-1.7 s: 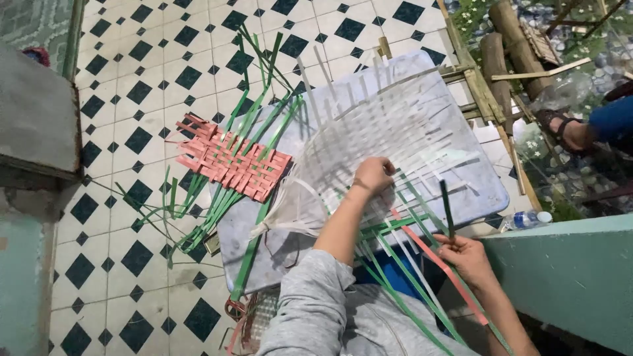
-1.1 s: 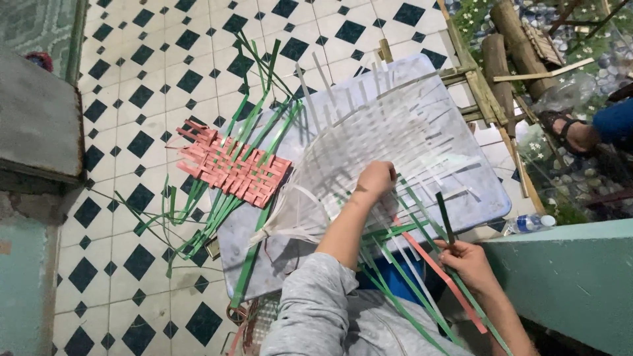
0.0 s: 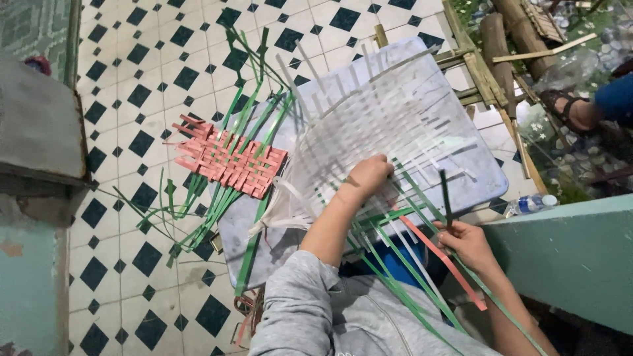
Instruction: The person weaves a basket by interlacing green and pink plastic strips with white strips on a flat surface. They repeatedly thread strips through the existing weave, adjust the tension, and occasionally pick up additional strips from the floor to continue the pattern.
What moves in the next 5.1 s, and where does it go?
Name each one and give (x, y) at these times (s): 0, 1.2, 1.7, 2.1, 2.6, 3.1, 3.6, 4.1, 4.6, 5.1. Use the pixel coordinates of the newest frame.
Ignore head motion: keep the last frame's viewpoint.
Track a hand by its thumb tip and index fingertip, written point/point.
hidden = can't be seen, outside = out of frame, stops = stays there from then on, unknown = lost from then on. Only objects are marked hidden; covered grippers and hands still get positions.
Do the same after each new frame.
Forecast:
long green plastic strip: (467, 272) (451, 274) (453, 271) (448, 264) (452, 266) (457, 273) (455, 276) (461, 268) (469, 271) (451, 272)
left hand: (385, 178)/(388, 179) (382, 176)/(382, 178) (386, 168)/(383, 170) (386, 168)/(384, 173) (390, 165)/(389, 164) (377, 167)/(378, 165) (388, 170)/(378, 169) (385, 169)/(377, 170) (378, 165)/(376, 169) (383, 170)/(377, 169)
right hand: (439, 237)/(435, 223) (426, 237)/(426, 226) (424, 240)/(419, 219) (423, 237)/(417, 216) (422, 232)/(416, 217) (427, 238)/(412, 214) (431, 253)/(424, 218) (440, 244)/(430, 223) (437, 233)/(427, 217) (429, 243)/(423, 222)

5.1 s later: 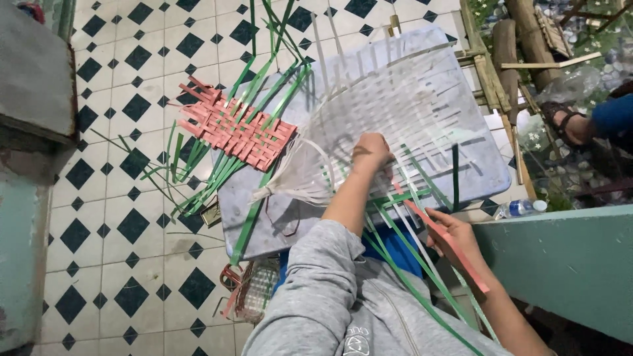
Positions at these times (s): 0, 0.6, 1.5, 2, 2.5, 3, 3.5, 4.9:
long green plastic strip: (451, 261) (451, 262) (458, 260) (458, 259) (455, 258) (456, 257) (460, 259) (452, 227)
left hand: (393, 157)/(387, 155) (400, 163)/(402, 164) (392, 167)/(402, 162) (388, 166)/(395, 161) (397, 158)/(396, 157) (389, 163)/(387, 154) (387, 157)/(385, 155) (393, 156)/(382, 152)
right hand: (432, 231)/(428, 211) (425, 235)/(421, 196) (432, 229)/(422, 196) (444, 228)/(426, 199) (431, 231)/(419, 194) (436, 234)/(421, 197) (434, 225)/(426, 205) (437, 225)/(430, 206)

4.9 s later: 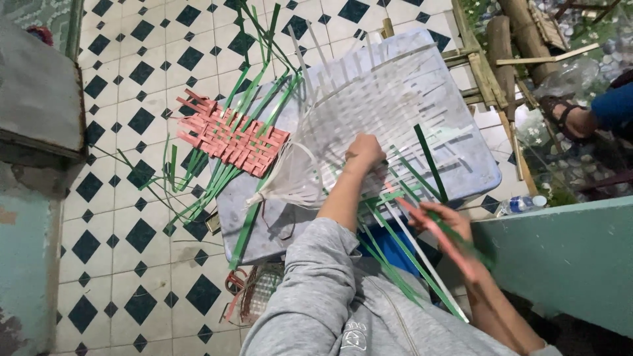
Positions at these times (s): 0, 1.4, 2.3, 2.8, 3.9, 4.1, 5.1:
long green plastic strip: (440, 222) (462, 254) (464, 253) (465, 251) (463, 247) (463, 246) (455, 257)
right hand: (425, 221)/(418, 203) (425, 220)/(415, 217) (427, 224)/(422, 214) (428, 227)/(426, 215) (426, 220)/(420, 212) (425, 218)/(419, 212) (417, 224)/(415, 216)

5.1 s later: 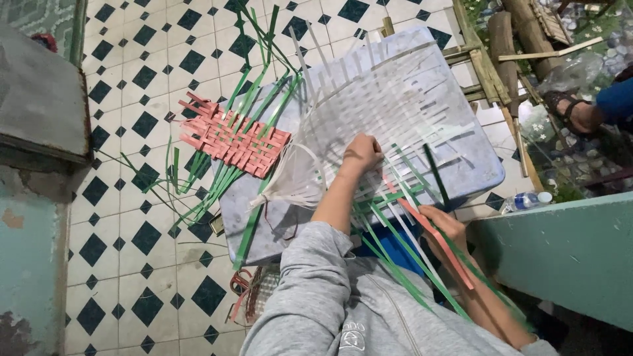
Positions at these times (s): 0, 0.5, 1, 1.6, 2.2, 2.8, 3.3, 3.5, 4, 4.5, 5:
long green plastic strip: (457, 252) (450, 234) (471, 241) (461, 245) (457, 257) (459, 248) (460, 251) (461, 248) stops
left hand: (382, 156)/(380, 156) (383, 155)/(379, 149) (384, 160)/(390, 159) (384, 162)/(387, 159) (385, 164)/(386, 159) (386, 163)/(388, 158) (406, 177)/(409, 180) (409, 175)/(409, 180) (401, 184)/(410, 172) (361, 244)/(360, 240) (349, 214)/(334, 205)
right hand: (418, 220)/(416, 212) (427, 217)/(422, 209) (428, 212)/(422, 205) (423, 215)/(422, 206) (416, 218)/(421, 206) (422, 214)/(428, 204) (417, 228)/(427, 210) (417, 225)/(424, 212) (417, 229)/(427, 218) (418, 233)/(414, 227) (420, 243)/(416, 231)

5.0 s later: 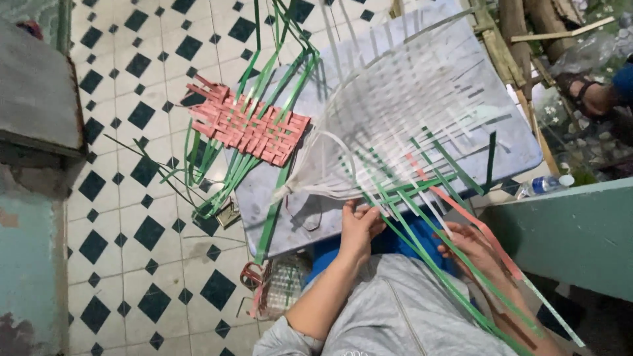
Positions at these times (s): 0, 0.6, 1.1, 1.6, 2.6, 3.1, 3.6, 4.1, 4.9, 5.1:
dark green plastic strip: (486, 192) (486, 192) (486, 192) (486, 192) (486, 192) (486, 192) (487, 167) (503, 186) (502, 181) (496, 182)
left hand: (376, 209)/(356, 200) (390, 211)/(392, 202) (385, 203)/(393, 200) (384, 187)/(393, 188) (363, 228)/(364, 226) (448, 169)/(455, 146) (456, 179)/(459, 155) (454, 178)/(458, 153) (463, 206)/(485, 174) (466, 197)/(487, 174)
right hand: (451, 237)/(445, 225) (442, 233)/(435, 224) (454, 250)/(449, 237) (456, 234)/(454, 231) (506, 293)/(493, 265) (596, 236)/(587, 210) (481, 179)/(480, 171) (525, 219)/(522, 206) (496, 184)/(495, 182) (495, 186)/(486, 184)

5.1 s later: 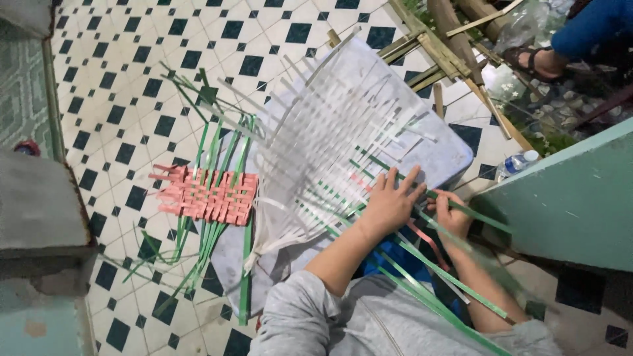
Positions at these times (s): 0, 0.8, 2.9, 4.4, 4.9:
white woven strip panel: (324, 144) (324, 149) (331, 112) (325, 108) (326, 106)
dark green plastic strip: (431, 192) (435, 196) (409, 168) stops
left hand: (409, 213)/(422, 186) (405, 216)/(425, 187) (247, 202)/(242, 178) (262, 178)/(242, 149) (332, 184)/(337, 178)

